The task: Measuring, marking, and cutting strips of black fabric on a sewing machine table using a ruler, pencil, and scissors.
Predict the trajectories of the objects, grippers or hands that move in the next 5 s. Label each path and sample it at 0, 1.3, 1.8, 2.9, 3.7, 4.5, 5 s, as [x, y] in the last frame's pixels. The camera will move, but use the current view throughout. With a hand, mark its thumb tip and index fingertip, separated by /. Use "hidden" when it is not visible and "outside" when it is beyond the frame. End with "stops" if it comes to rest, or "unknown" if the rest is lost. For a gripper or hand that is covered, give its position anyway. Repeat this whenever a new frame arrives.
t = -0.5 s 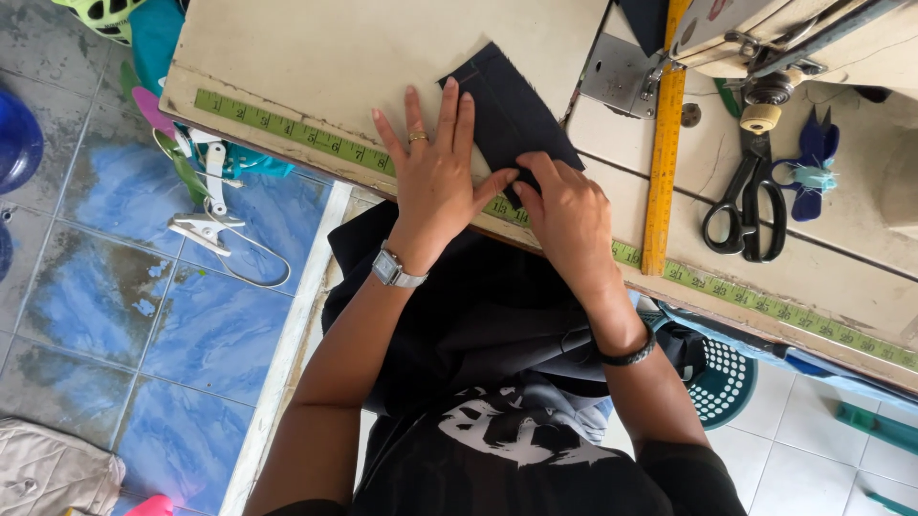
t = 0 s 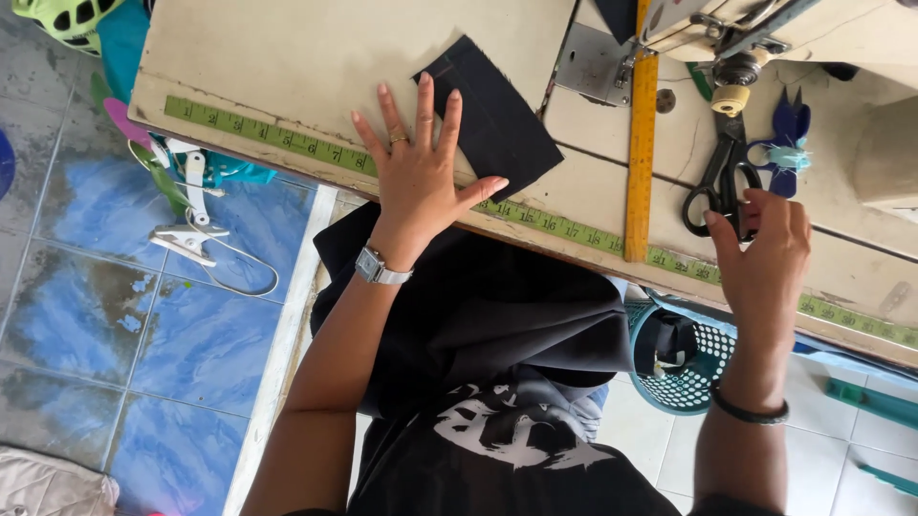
large black tailor scissors: [727, 165] [586, 261] [577, 255] [559, 211] [541, 179] [835, 217] [859, 190]
small black fabric rectangle: [495, 118] [495, 118] [495, 118] [495, 118] [495, 118] [497, 129] [512, 141]
narrow black fabric strip: hidden hidden hidden hidden hidden [539, 134] [572, 108]
left hand: [508, 181]/[456, 89] [506, 175]/[452, 83] [505, 175]/[449, 81] [508, 172]/[448, 77] [507, 175]/[446, 78] [514, 140]/[497, 72] [540, 69]/[543, 63]
right hand: [711, 217]/[746, 196] [596, 319]/[608, 334] [585, 311]/[587, 319] [556, 253]/[575, 273] [534, 215]/[555, 234] [784, 258]/[810, 297] [821, 253]/[848, 241]

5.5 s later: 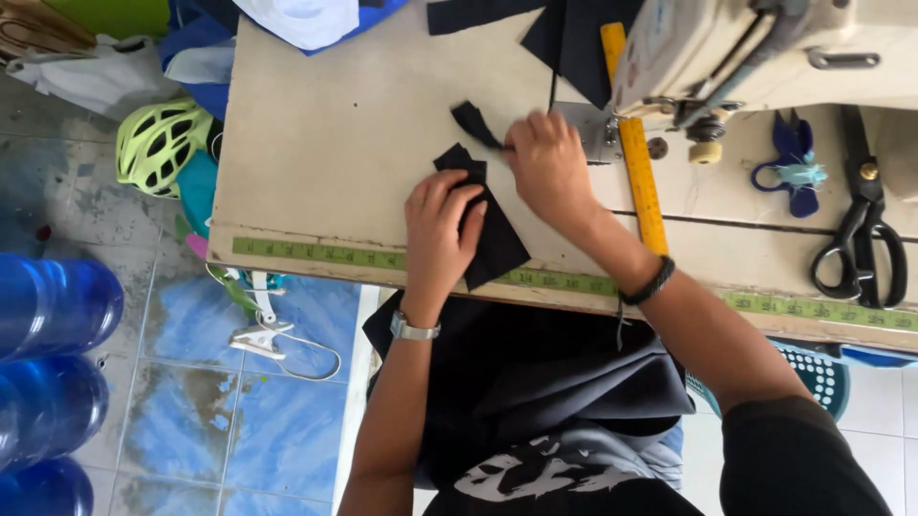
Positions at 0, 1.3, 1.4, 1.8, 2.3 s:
narrow black fabric strip: [478, 126] outside outside hidden hidden
large black fabric piece: [572, 43] [490, 99] [490, 99] [428, 69] [510, 266]
yellow ruler: [634, 148] [634, 148] [634, 148] [667, 200] [694, 232]
right hand: [510, 154]/[518, 142] [531, 4]/outside [525, 15]/outside outside [698, 394]/[681, 379]

